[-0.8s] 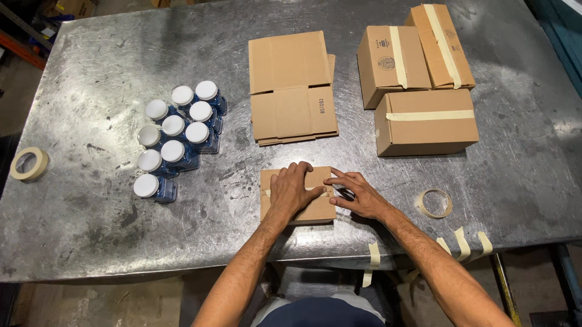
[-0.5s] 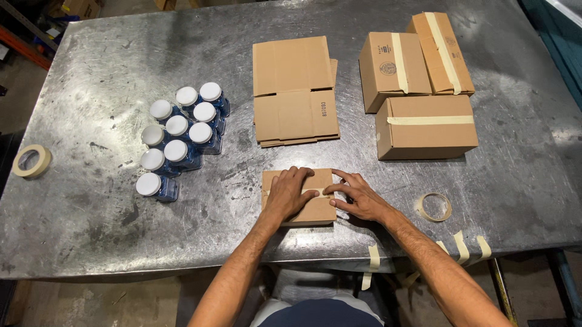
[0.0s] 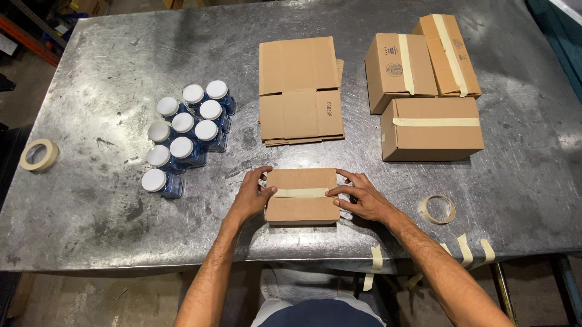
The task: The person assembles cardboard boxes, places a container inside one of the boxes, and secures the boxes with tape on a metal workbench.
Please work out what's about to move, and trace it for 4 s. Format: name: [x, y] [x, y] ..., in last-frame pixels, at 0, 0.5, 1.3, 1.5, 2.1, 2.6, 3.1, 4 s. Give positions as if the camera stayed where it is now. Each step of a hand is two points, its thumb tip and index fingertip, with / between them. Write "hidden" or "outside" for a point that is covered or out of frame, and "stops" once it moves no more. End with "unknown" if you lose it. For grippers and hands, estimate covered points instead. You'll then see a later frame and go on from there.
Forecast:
small taped cardboard box: [302, 196] [302, 196] [303, 197] [303, 196] [302, 197] [303, 196] [304, 199] [413, 182]
left hand: [275, 189]/[270, 169] [279, 198]/[271, 170] [269, 188]/[271, 168] [300, 194]/[272, 167] [274, 184]/[271, 167] [272, 181]/[263, 174] [277, 184]/[268, 179] [401, 186]/[372, 167]
right hand: [336, 202]/[329, 195] [336, 203]/[329, 194] [334, 204]/[328, 195] [334, 203]/[329, 187] [336, 203]/[332, 198] [341, 197]/[346, 183] [324, 210]/[337, 194] [440, 186]/[441, 180]

